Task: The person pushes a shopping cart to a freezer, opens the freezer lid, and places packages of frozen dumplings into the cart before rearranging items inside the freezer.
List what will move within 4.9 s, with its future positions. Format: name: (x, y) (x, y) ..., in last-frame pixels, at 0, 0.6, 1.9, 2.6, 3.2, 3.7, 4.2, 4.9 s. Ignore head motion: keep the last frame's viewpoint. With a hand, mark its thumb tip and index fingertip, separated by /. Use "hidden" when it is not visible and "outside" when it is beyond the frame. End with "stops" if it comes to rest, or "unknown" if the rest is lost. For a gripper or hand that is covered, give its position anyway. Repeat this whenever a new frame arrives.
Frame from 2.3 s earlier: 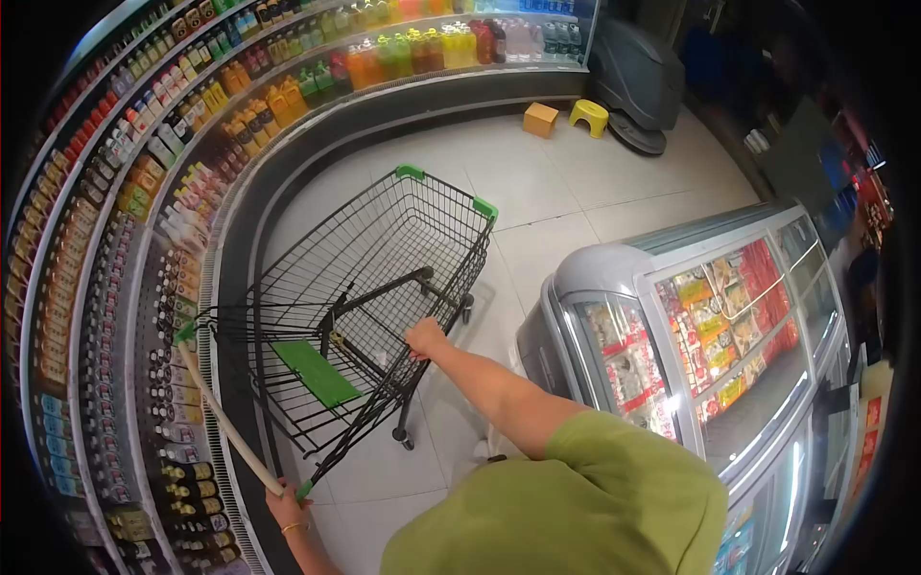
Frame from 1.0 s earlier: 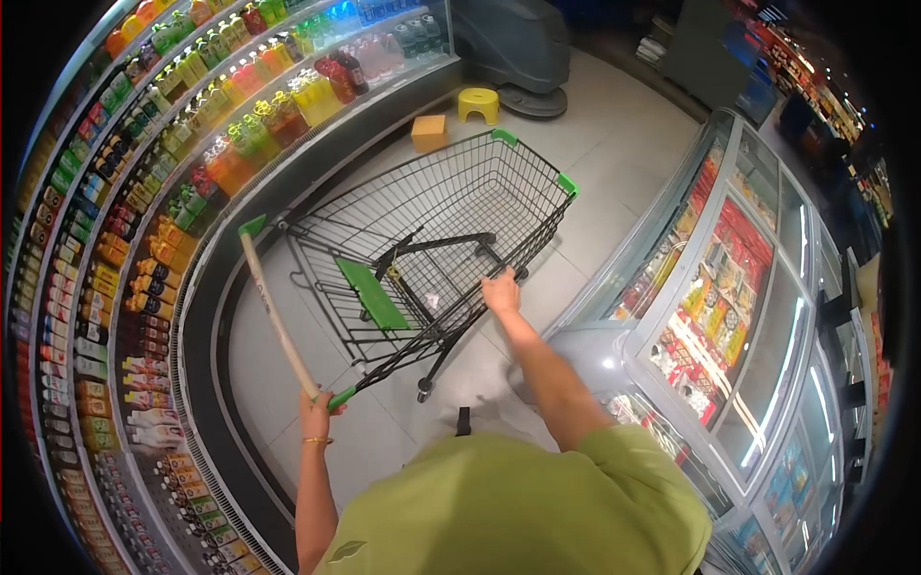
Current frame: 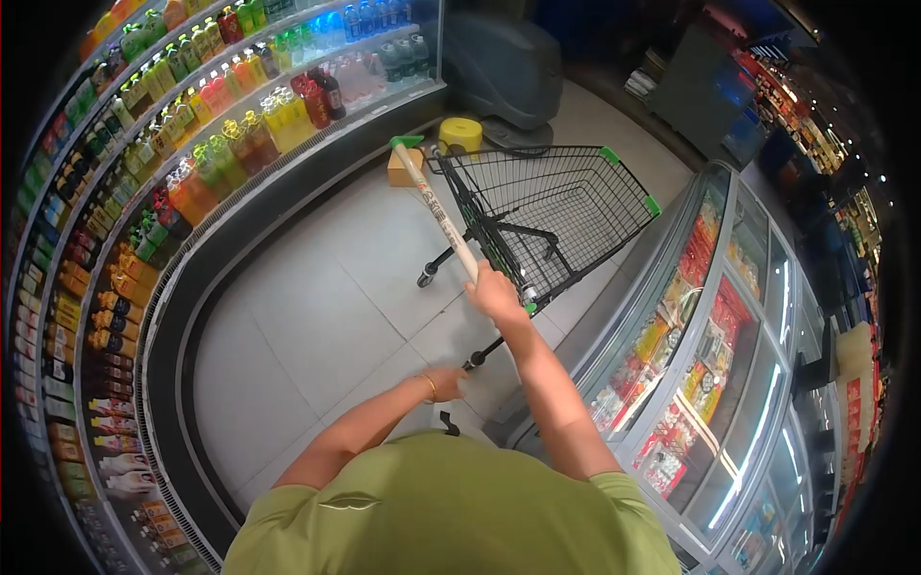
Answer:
black wire shopping cart with green trim: (535, 223) (552, 174) (536, 113) (545, 117) (548, 116) (568, 129) (560, 112) (552, 119)
left hand: (466, 392)/(465, 378) (350, 382)/(349, 387) (389, 121)/(388, 125) (396, 108)/(394, 112) (406, 108)/(404, 111) (441, 101)/(443, 103) (454, 102)/(465, 99) (483, 124)/(502, 117)
right hand: (470, 284)/(485, 271) (540, 238)/(552, 230) (514, 115)/(515, 124) (519, 121)/(520, 127) (523, 119)/(524, 124) (518, 121)/(521, 128) (540, 132)/(539, 141) (539, 144)/(536, 159)

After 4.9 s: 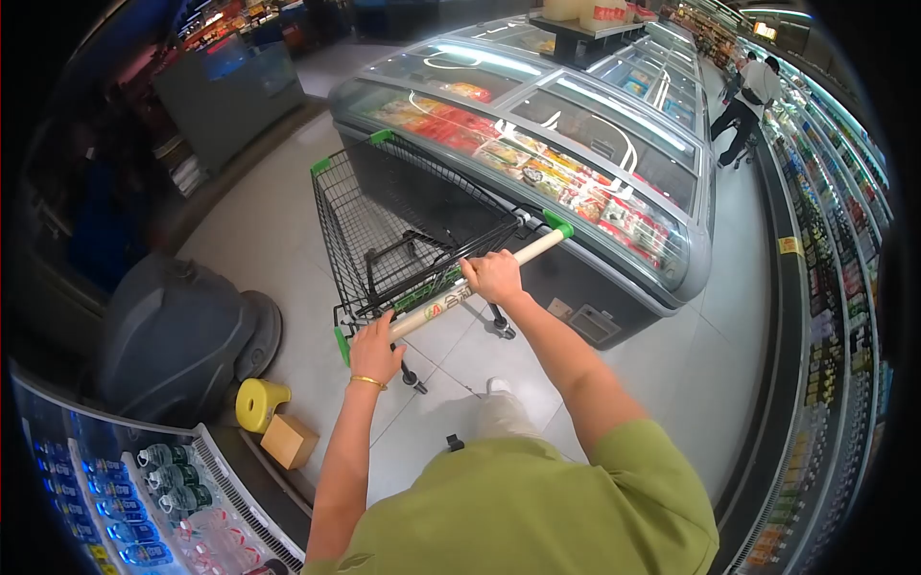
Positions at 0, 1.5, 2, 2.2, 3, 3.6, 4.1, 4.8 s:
black wire shopping cart with green trim: (414, 237) (378, 166) (347, 141) (340, 138) (351, 98) (354, 103) (358, 104) (404, 74)
left hand: (404, 347)/(393, 316) (330, 282)/(325, 279) (292, 242)/(287, 241) (284, 233)/(279, 230) (387, 154)/(377, 127) (374, 149)/(371, 148) (370, 150)/(361, 151) (404, 93)/(403, 87)
right hand: (464, 262)/(475, 272) (438, 177)/(452, 187) (408, 157)/(417, 150) (396, 155)/(404, 151) (381, 132)/(381, 133) (471, 84)/(471, 86) (484, 97)/(485, 98) (485, 97)/(487, 99)

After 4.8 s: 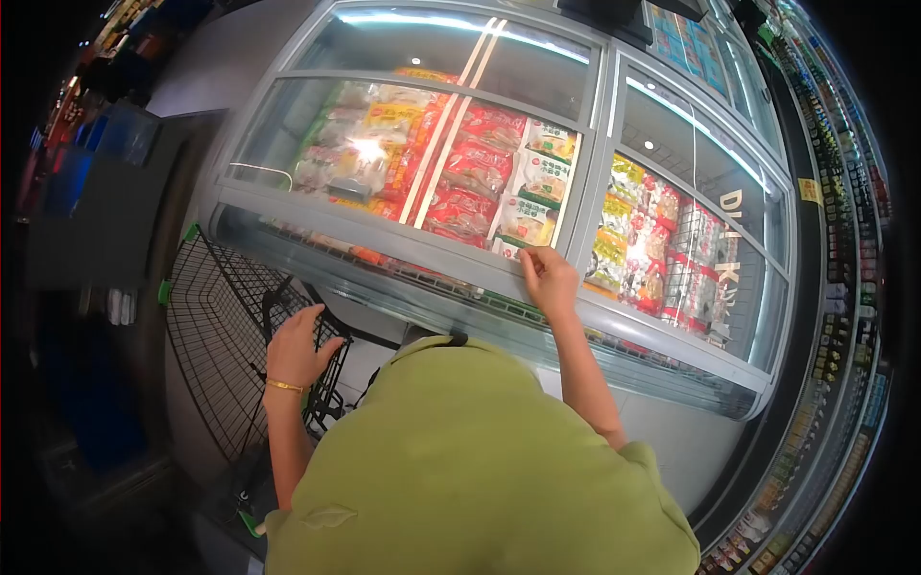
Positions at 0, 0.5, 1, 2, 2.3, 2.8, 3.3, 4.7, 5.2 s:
black wire shopping cart with green trim: (252, 352) (252, 352) (252, 352) (252, 352) (252, 352) (252, 352) (252, 352) (246, 386) (208, 343)
sliding glass freezer lid: (410, 161) (410, 161) (405, 158) (435, 120) (435, 102) (439, 79) (438, 69) (429, 53) (429, 53)
left hand: (339, 341)/(319, 308) (369, 205)/(347, 167) (390, 189)/(385, 143) (423, 109)/(426, 80) (433, 89)/(436, 65) (443, 69)/(441, 49) (329, 203)/(318, 183) (315, 413)/(304, 388) (264, 401)/(237, 377)
right hand: (524, 255)/(529, 257) (523, 247)/(528, 251) (482, 248)/(516, 210) (488, 156)/(512, 117) (497, 128)/(516, 101) (510, 101)/(521, 79) (512, 100)/(524, 79) (444, 290)/(459, 246) (441, 272)/(462, 244)

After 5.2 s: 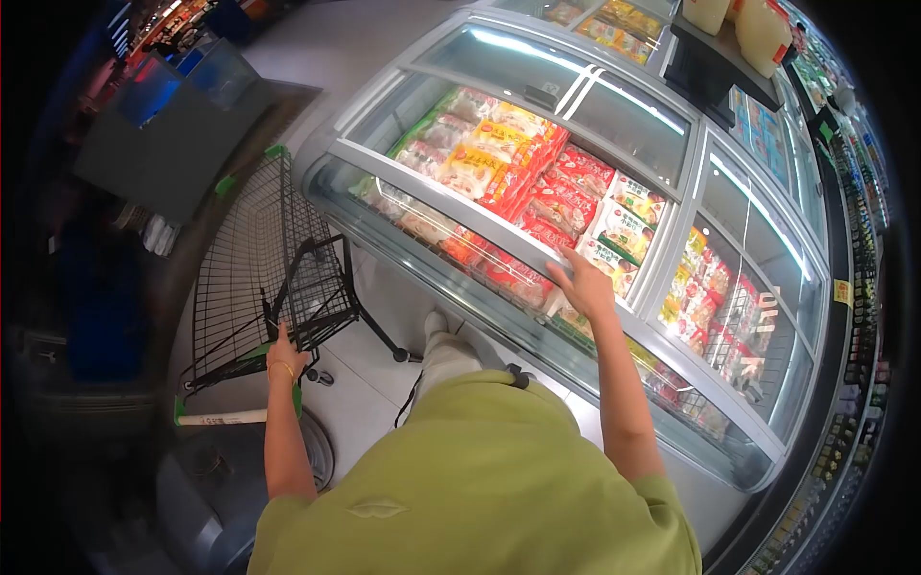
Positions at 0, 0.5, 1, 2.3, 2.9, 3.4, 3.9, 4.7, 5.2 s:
black wire shopping cart with green trim: (266, 280) (244, 241) (249, 233) (241, 229) (249, 230) stops
yellow and red dumpling package: (482, 177) (482, 177) (482, 177) (482, 177) (482, 177) (480, 181) (477, 152) (409, 185) (393, 184)
left hand: (306, 358)/(285, 324) (278, 334)/(268, 328) (271, 323)/(263, 324) (265, 289)/(256, 294) (396, 106)/(409, 107) (448, 166)/(444, 167) (446, 150)/(444, 151) (381, 162)/(398, 162) (370, 155)/(383, 161)
right hand: (549, 270)/(567, 254) (567, 243)/(574, 260) (564, 237)/(565, 252) (516, 211)/(526, 226) (482, 191)/(490, 197) (514, 190)/(516, 201) (501, 150)/(501, 152) (462, 183)/(449, 182) (446, 174)/(440, 179)

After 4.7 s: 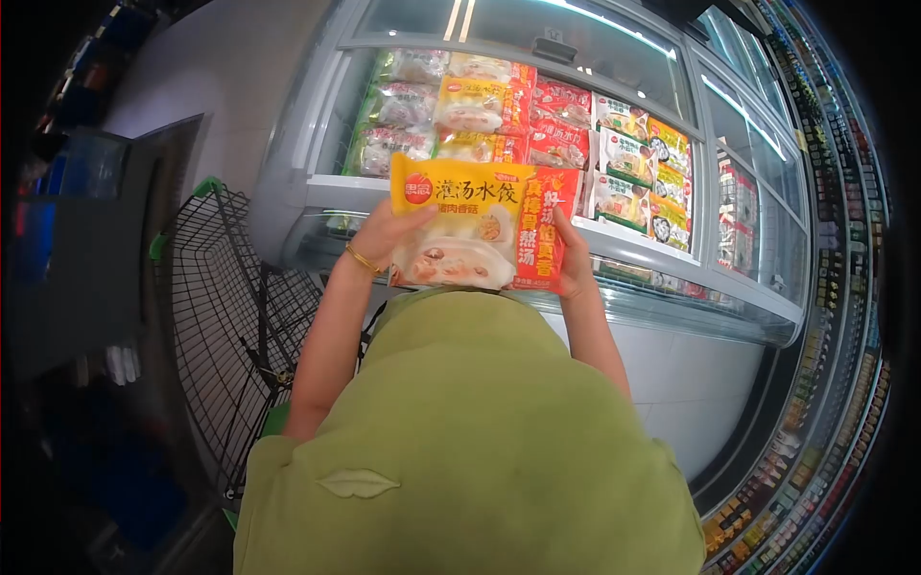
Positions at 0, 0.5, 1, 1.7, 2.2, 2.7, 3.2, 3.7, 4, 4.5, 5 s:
yellow and red dumpling package: (482, 226) (449, 227) (440, 225) (442, 227) (451, 221) (448, 219) (445, 223) (446, 220) (443, 220) (450, 216) (450, 218)
left hand: (434, 209)/(446, 196) (396, 198)/(408, 195) (393, 212)/(382, 217) (375, 232)/(375, 234) (405, 262)/(403, 257) (412, 268)/(403, 269) (411, 266)/(408, 255) (406, 259)/(404, 251) (403, 249)/(405, 247) (387, 222)/(384, 238) (376, 210)/(381, 219)
right hand: (558, 206)/(526, 202) (534, 201)/(513, 201) (516, 196)/(511, 198) (519, 169)/(521, 177) (534, 170)/(534, 174) stops

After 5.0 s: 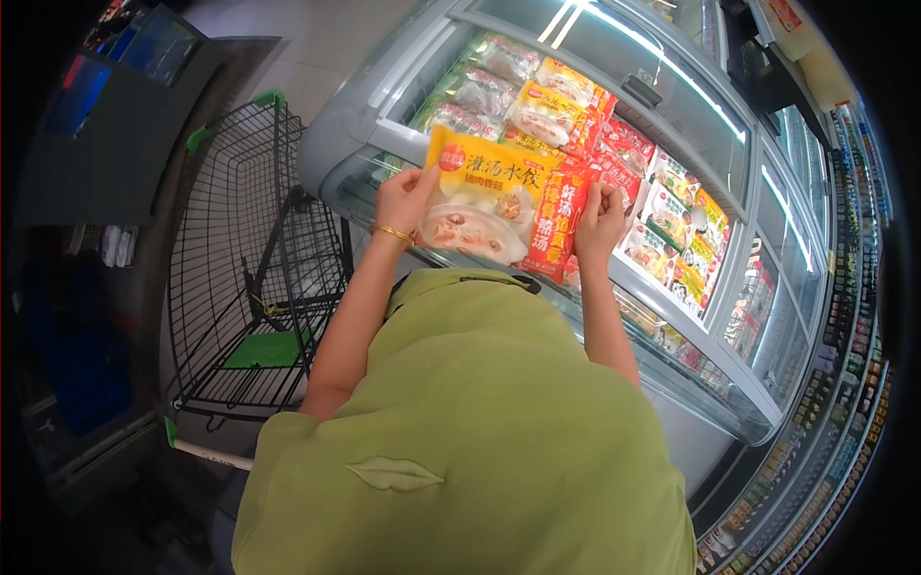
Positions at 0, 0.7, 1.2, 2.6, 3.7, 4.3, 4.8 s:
left hand: (438, 168)/(438, 179) (451, 166)/(449, 160) (445, 159)/(451, 162) (435, 158)/(444, 158) (440, 159)/(450, 160) (442, 157)/(452, 157) (449, 148)/(442, 135)
right hand: (598, 186)/(594, 189) (597, 186)/(594, 189) (598, 186)/(594, 188) (592, 185)/(589, 184) (587, 264)/(578, 263) (560, 257)/(556, 254) (583, 237)/(576, 236)

